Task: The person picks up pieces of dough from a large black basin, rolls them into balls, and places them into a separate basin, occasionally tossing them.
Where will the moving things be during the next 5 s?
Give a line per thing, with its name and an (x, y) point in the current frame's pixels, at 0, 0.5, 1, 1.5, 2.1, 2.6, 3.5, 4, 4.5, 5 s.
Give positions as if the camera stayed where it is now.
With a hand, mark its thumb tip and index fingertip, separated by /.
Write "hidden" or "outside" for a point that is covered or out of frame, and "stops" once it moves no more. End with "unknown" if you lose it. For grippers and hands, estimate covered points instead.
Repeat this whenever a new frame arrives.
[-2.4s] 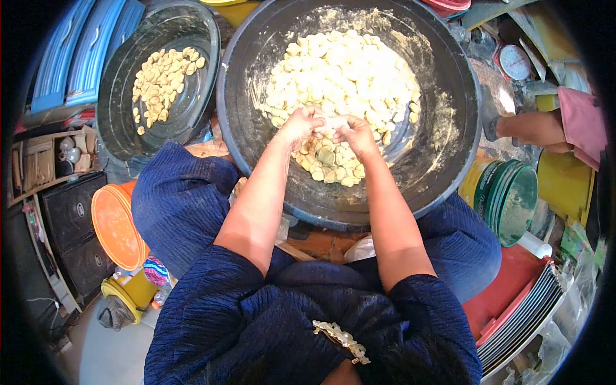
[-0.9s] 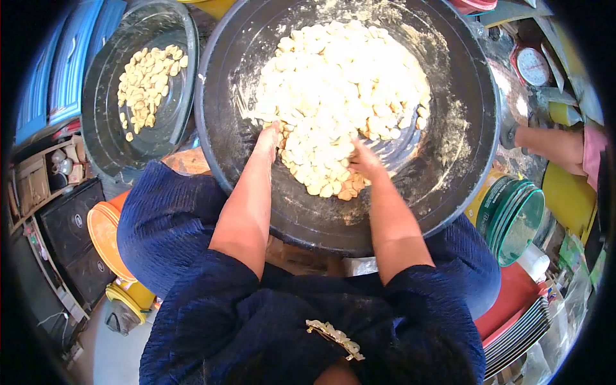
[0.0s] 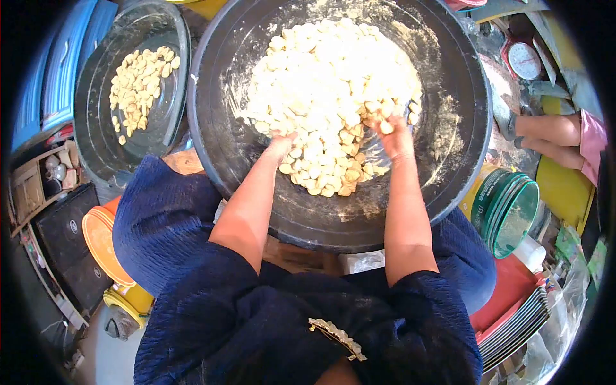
handful of pale dough pieces: hidden (296, 173) (310, 172) (305, 173) (306, 179) (306, 182) (162, 98) hidden hidden hidden
left hand: (295, 130)/(282, 129) (282, 118)/(291, 122) (284, 123)/(287, 128) (285, 119)/(285, 124) (309, 141)/(305, 146) (312, 144)/(302, 150) (120, 76)/(128, 67) (174, 75)/(173, 71) (292, 121)/(280, 113) (321, 133)/(313, 117)
right hand: (392, 112)/(388, 107) (312, 151)/(314, 158) (319, 151)/(323, 142) (310, 151)/(317, 156) (338, 154)/(335, 161) (324, 161)/(327, 161) (155, 60)/(133, 76) (352, 104)/(348, 105) (313, 178)/(314, 164) (348, 159)/(353, 148)

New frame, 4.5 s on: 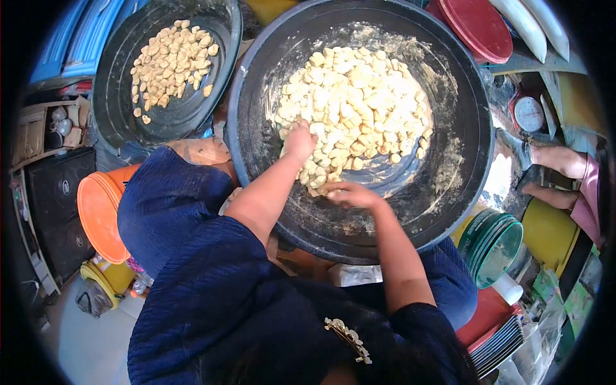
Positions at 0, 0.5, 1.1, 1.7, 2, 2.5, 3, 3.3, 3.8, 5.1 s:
handful of pale dough pieces: hidden hidden (314, 170) (310, 176) (327, 183) (336, 195) (363, 212) (389, 214) (390, 200) (352, 171)
left hand: (317, 135)/(307, 124) (343, 151)/(338, 135) (301, 139)/(294, 139) (303, 133)/(302, 133) (332, 152)/(334, 162) (350, 177)/(357, 175) (370, 193)/(381, 189) (400, 224)/(402, 199) (404, 193)/(405, 184) (365, 157)/(364, 149)
right hand: (330, 190)/(331, 178) (361, 179)/(365, 170) (331, 160)/(343, 154) (330, 159)/(318, 166) (354, 160)/(344, 167) (374, 204)/(378, 177) (402, 225)/(406, 209) (406, 207)/(405, 194) (454, 172)/(452, 157) (402, 193)/(398, 176)

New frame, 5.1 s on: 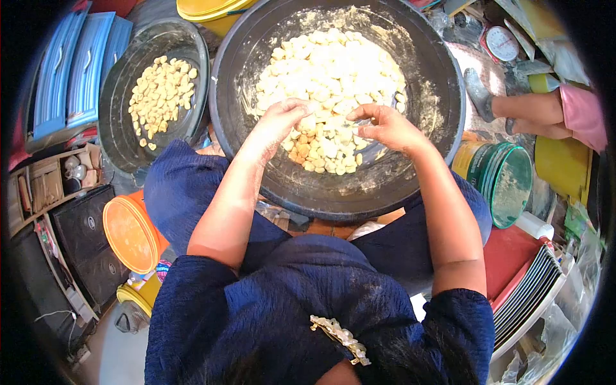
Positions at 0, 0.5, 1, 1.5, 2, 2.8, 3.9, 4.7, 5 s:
left hand: (310, 107)/(313, 104) (286, 114)/(280, 106) (291, 112)/(286, 107) (290, 111)/(286, 107) (276, 117)/(274, 116) (294, 119)/(303, 126) (312, 139)/(312, 146) (313, 127)/(320, 135) (306, 121)/(312, 132)
right hand: (358, 130)/(353, 117) (352, 137)/(360, 132) (297, 132)/(295, 120) (302, 152)/(296, 140) (346, 101)/(355, 105) (308, 134)/(312, 144) (328, 120)/(330, 128) (321, 142)/(323, 131) (317, 133)/(320, 131)

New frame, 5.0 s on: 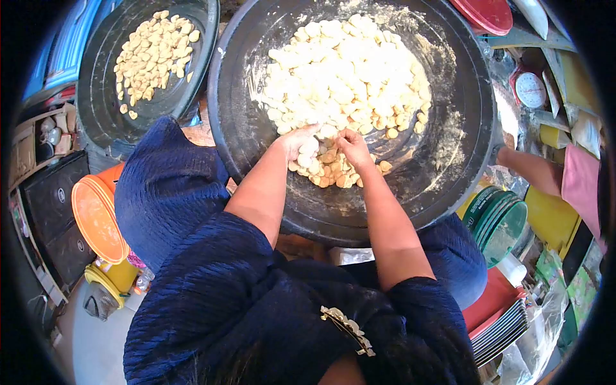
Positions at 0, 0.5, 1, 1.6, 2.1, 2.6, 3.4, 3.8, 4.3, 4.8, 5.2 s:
handful of pale dough pieces: (309, 152) (330, 141) (348, 150) (362, 133) (354, 136) (337, 127) (317, 135) hidden hidden hidden hidden
handful of pale dough pieces: hidden hidden hidden hidden hidden hidden hidden hidden (328, 162) (301, 157) (338, 168)
left hand: (320, 122)/(323, 136) (331, 137)/(334, 130) (346, 146)/(349, 140) (364, 136)/(367, 123) (357, 127)/(357, 131) (344, 118)/(348, 118) (327, 124)/(329, 126) (293, 114)/(293, 114) (315, 131)/(308, 131) (300, 111)/(300, 116) (337, 134)/(337, 139)
right hand: (330, 139)/(331, 137) (344, 140)/(342, 131) (360, 150)/(363, 141) (371, 139)/(372, 120) (359, 138)/(358, 130) (391, 125)/(406, 110) (382, 130)/(379, 122) (390, 140)/(391, 143) (339, 137)/(339, 139) (324, 141)/(308, 150) (377, 139)/(369, 151)

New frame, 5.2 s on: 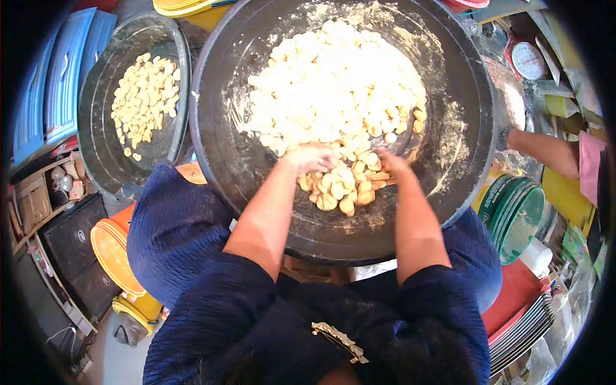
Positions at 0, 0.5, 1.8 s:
handful of pale dough pieces: (339, 183) (318, 175) (318, 186)
left hand: (329, 150)/(332, 155) (298, 141)/(301, 144) (312, 210)/(317, 169)
right hand: (376, 146)/(371, 159) (365, 145)/(388, 142) (322, 203)/(330, 165)

